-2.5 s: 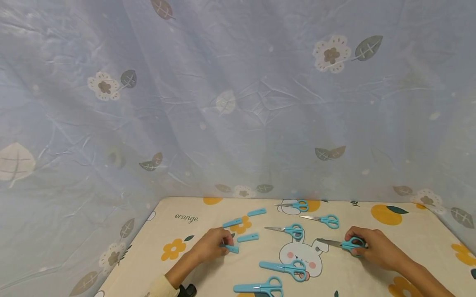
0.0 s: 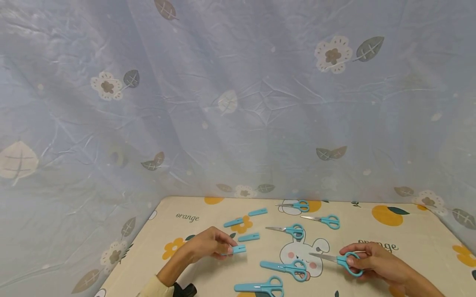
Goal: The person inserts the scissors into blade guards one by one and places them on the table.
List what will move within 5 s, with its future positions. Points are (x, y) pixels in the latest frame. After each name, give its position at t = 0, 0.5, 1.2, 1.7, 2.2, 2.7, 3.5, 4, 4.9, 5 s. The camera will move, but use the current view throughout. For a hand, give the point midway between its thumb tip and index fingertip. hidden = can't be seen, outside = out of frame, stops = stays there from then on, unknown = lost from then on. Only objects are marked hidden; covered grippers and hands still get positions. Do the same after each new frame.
blue-handled scissors: (338, 260) (333, 259) (326, 257) (322, 260) (319, 260) (316, 260) (310, 260) (308, 260) (304, 263) (304, 263)
blue blade guard: (237, 249) (247, 249) (258, 250) (256, 250) (259, 252) (265, 254) (272, 255) (274, 257) (280, 260) (281, 260)
left hand: (235, 247) (244, 247) (255, 248) (252, 247) (254, 250) (259, 251) (266, 252) (267, 254) (273, 257) (274, 257)
right hand: (340, 254) (336, 252) (327, 250) (325, 253) (322, 254) (318, 254) (314, 256) (311, 254) (307, 255) (307, 255)

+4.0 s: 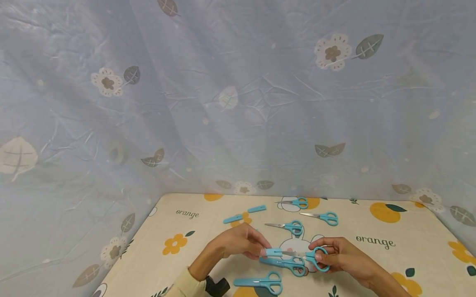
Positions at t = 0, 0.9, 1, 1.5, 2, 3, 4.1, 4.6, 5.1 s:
blue blade guard: (273, 252) (279, 256) (280, 256) (282, 257) (283, 257) (284, 257) (289, 257) stops
left hand: (266, 249) (272, 252) (273, 252) (275, 252) (276, 254) (278, 255) (282, 254) stops
right hand: (310, 250) (306, 251) (305, 251) (305, 252) (304, 252) (303, 253) (300, 250) stops

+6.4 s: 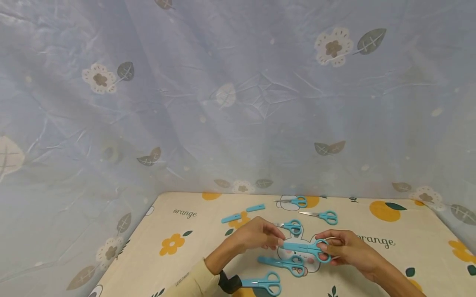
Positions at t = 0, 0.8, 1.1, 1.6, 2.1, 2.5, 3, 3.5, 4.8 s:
blue-handled scissors: (310, 248) (329, 254) (335, 257) (340, 259) (341, 260) (341, 260) stops
blue blade guard: (295, 247) (311, 252) (317, 254) (322, 255) stops
left hand: (282, 240) (258, 233) (254, 233) (245, 232) (240, 231) (238, 230) (237, 230) (237, 229) (244, 226)
right hand: (316, 240) (336, 246) (342, 247) (350, 249) (352, 251) (351, 251) (349, 252) (352, 249) (320, 228)

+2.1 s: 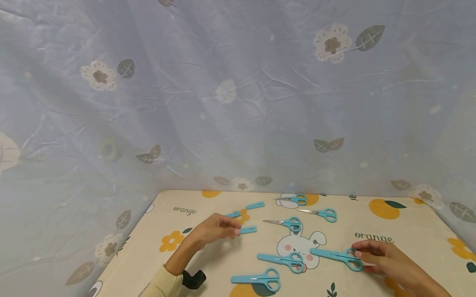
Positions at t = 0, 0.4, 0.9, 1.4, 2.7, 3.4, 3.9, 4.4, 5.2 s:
left hand: (239, 228) (238, 228) (236, 227) (236, 226) (243, 223) (251, 220) (254, 217) (252, 217) (250, 221)
right hand: (351, 249) (350, 248) (348, 249) (351, 247) (319, 225) (303, 221) (294, 218) (287, 217) (288, 220)

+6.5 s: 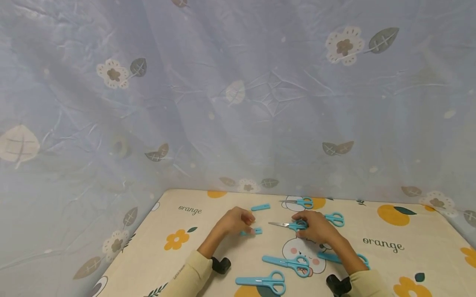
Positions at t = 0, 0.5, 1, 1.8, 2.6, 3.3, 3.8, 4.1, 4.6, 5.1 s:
blue-handled scissors: (290, 225) (289, 227) (290, 228) (291, 228) (294, 226) (312, 233) (317, 241) (318, 246) (318, 251) (317, 254)
blue blade guard: (252, 232) (253, 232) (254, 232) (255, 230) (257, 226) (261, 227) (265, 232) (268, 239) (275, 244) (279, 247)
left hand: (253, 226) (251, 229) (251, 233) (254, 230) (253, 227) (257, 228) (260, 231) (263, 237) (269, 243) (273, 246)
right hand: (292, 226) (293, 228) (294, 229) (295, 226) (298, 221) (317, 228) (324, 237) (325, 241) (324, 247) (323, 249)

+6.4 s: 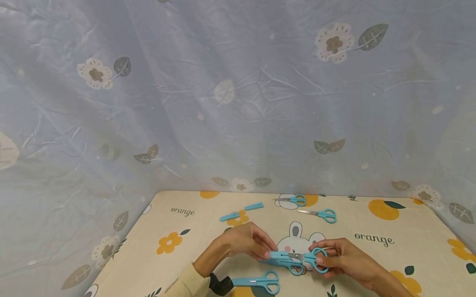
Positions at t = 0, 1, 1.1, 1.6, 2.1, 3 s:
blue-handled scissors: (305, 257) (302, 261) (302, 261) (301, 262) (300, 261) (300, 268)
blue blade guard: (278, 255) (283, 260) (283, 260) (284, 261) (284, 261) (286, 266)
left hand: (272, 252) (276, 257) (277, 257) (277, 257) (278, 257) (279, 262)
right hand: (310, 252) (307, 255) (307, 255) (305, 257) (304, 256) (304, 263)

